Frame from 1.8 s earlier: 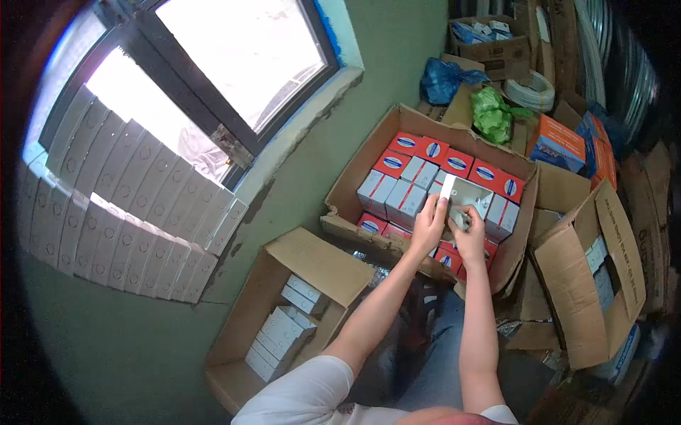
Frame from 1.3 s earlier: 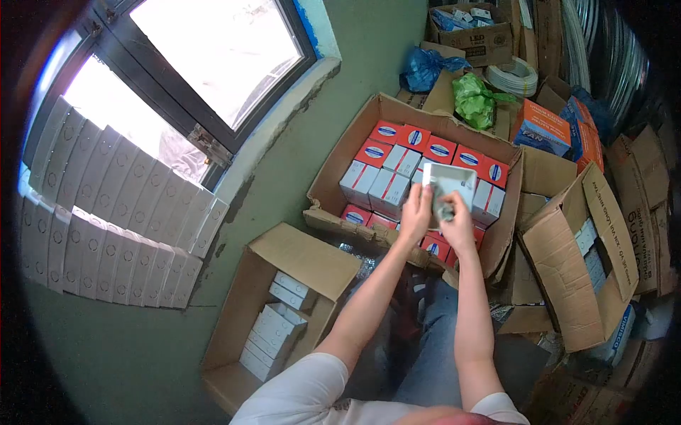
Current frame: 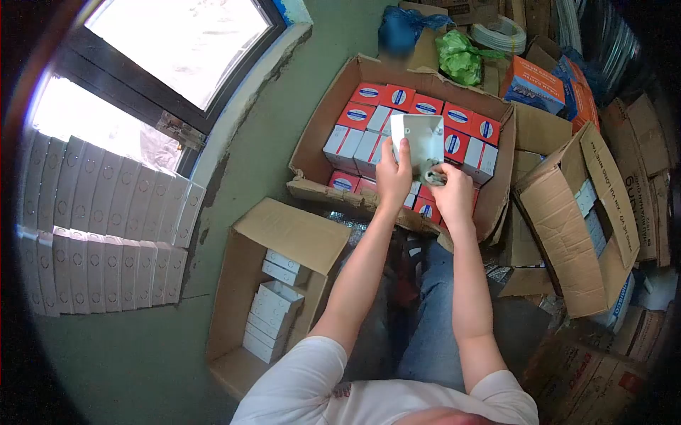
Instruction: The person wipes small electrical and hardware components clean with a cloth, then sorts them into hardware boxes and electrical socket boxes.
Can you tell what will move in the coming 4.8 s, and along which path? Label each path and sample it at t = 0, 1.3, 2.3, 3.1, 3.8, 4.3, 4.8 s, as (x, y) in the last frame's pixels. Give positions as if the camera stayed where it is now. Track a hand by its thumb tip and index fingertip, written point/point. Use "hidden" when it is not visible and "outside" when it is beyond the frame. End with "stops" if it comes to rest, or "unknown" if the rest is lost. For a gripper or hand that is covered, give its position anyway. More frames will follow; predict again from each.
white plastic socket box: (418, 146) (449, 154) (450, 172) (442, 176) (439, 186) (438, 198) (437, 195)
grey-green wiping cloth: (434, 175) (456, 173) (464, 180) (458, 179) (448, 184) (441, 191) (441, 189)
left hand: (405, 141)/(400, 143) (444, 164)/(427, 147) (452, 180)/(435, 164) (447, 175)/(429, 162) (443, 173)/(434, 166) (442, 177)/(433, 175) (443, 178)/(432, 175)
right hand: (429, 180)/(435, 169) (450, 170)/(457, 161) (464, 176)/(469, 172) (468, 175)/(470, 171) (457, 164)/(457, 154) (455, 178)/(456, 167) (454, 172)/(455, 165)

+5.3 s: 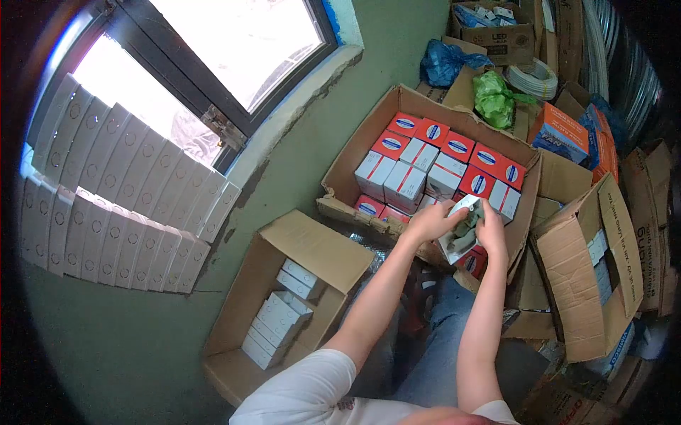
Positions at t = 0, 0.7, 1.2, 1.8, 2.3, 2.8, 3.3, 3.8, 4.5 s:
white plastic socket box: (462, 229) (470, 187) (474, 190) (467, 191) (453, 181) (449, 192) (449, 183) (442, 185) (452, 193)
grey-green wiping cloth: (465, 223) (459, 197) (480, 187) (460, 205) (485, 181) (481, 188) (478, 196) (452, 187) (454, 185)
left hand: (466, 212)/(455, 211) (450, 182)/(454, 186) (462, 191)/(457, 192) (455, 185)/(449, 187) (441, 182)/(445, 180) (439, 193)/(438, 174) (438, 179)/(431, 172) (427, 169)/(447, 176) (453, 194)/(456, 184)
right hand: (480, 217)/(481, 199) (455, 198)/(459, 195) (471, 206)/(473, 199) (454, 213)/(454, 211) (491, 198)/(480, 187) (488, 200)/(470, 191) (449, 203)/(456, 195) (429, 215)/(440, 196) (458, 197)/(462, 179)

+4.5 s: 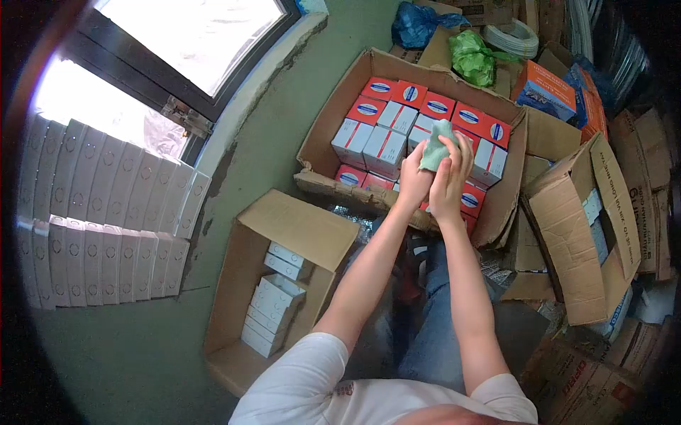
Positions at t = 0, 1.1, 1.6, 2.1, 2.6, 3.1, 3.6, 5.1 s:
white plastic socket box: (435, 154) (463, 163) (426, 134) (404, 131) (418, 188) (464, 167) (463, 191) (438, 204)
grey-green wiping cloth: (437, 146) (475, 144) (427, 153) (417, 142) (446, 204) (453, 205) (458, 231) hidden
left hand: (437, 156)/(439, 144) (451, 163)/(450, 164) (409, 146)/(414, 151) (397, 143)/(403, 141) (428, 234)/(423, 204) (316, 408)/(324, 413) (315, 408)/(324, 413) (425, 267)/(429, 234)
right hand: (443, 158)/(446, 138) (496, 151)/(474, 132) (446, 164)/(431, 145) (425, 161)/(422, 130) (445, 164)/(436, 164) (493, 177)/(476, 170) (488, 194)/(476, 189) (481, 189)/(448, 176)

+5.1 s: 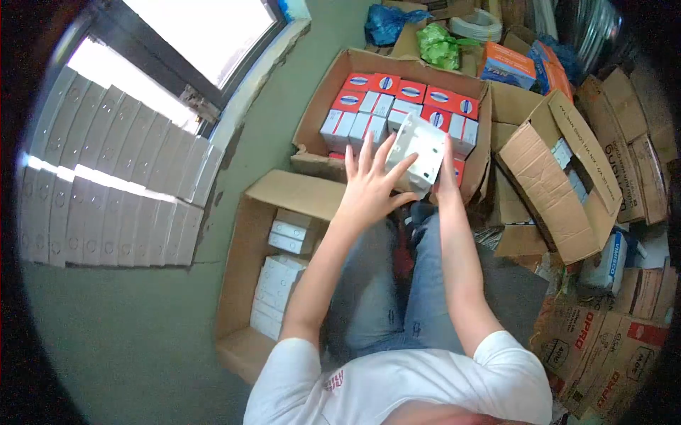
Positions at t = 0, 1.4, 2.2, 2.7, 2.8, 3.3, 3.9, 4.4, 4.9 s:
white plastic socket box: (417, 154) (408, 117) (410, 117) (427, 128) (436, 132) (430, 126) (400, 119) (406, 133) (379, 155)
grey-green wiping cloth: hidden (399, 122) (411, 119) (438, 122) (445, 121) (443, 125) (412, 129) (429, 127) (401, 180)
left hand: (412, 188)/(410, 158) (379, 109)/(397, 111) (400, 112)/(416, 117) (425, 121)/(424, 137) (434, 125)/(429, 140) (415, 115)/(421, 137) (380, 110)/(396, 112) (371, 124)/(390, 124) (365, 192)/(379, 174)
right hand: (449, 136)/(422, 132) (408, 128)/(410, 106) (419, 113)/(426, 101) (447, 119)/(439, 118) (452, 122)/(441, 119) (440, 120)/(431, 119) (413, 135)/(421, 120) (436, 125)/(422, 128) (402, 152)/(389, 151)

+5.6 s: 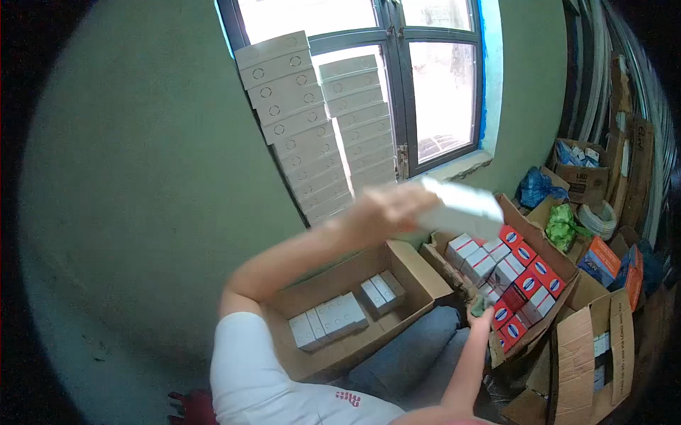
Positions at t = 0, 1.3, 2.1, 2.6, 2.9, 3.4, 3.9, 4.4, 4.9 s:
grey-green wiping cloth: (479, 307) hidden (487, 307) (484, 299) (497, 291) (519, 246) (516, 258) (516, 257) (507, 261)
white plastic socket box: (373, 295) (373, 295) (371, 293) (381, 304) (393, 271) (499, 248) (511, 257) (512, 254) (504, 255)

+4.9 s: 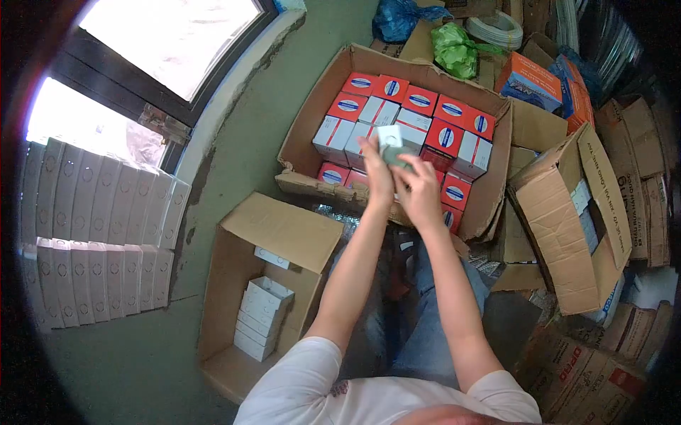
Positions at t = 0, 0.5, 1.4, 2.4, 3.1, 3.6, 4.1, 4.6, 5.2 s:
grey-green wiping cloth: (399, 157) (406, 160) (436, 148) (413, 151) (413, 154) (411, 164) (419, 161) (418, 161) (438, 149)
white plastic socket box: (389, 146) (398, 138) (413, 164) (399, 157) (391, 157) (392, 153) stops
left hand: (359, 138)/(389, 133) (376, 132)/(388, 131) (378, 137)/(405, 146) (363, 134)/(386, 140) (352, 137)/(375, 135) (352, 138)/(376, 131) (363, 139)/(378, 126) (357, 139)/(370, 123) (340, 133)/(374, 122)
right hand: (398, 174)/(396, 166) (409, 168)/(410, 152) (433, 157)/(436, 140) (415, 162)/(413, 146) (417, 169)/(414, 153) (416, 178)/(412, 161) (423, 175)/(422, 161) (421, 177)/(423, 163) (442, 162)/(444, 150)

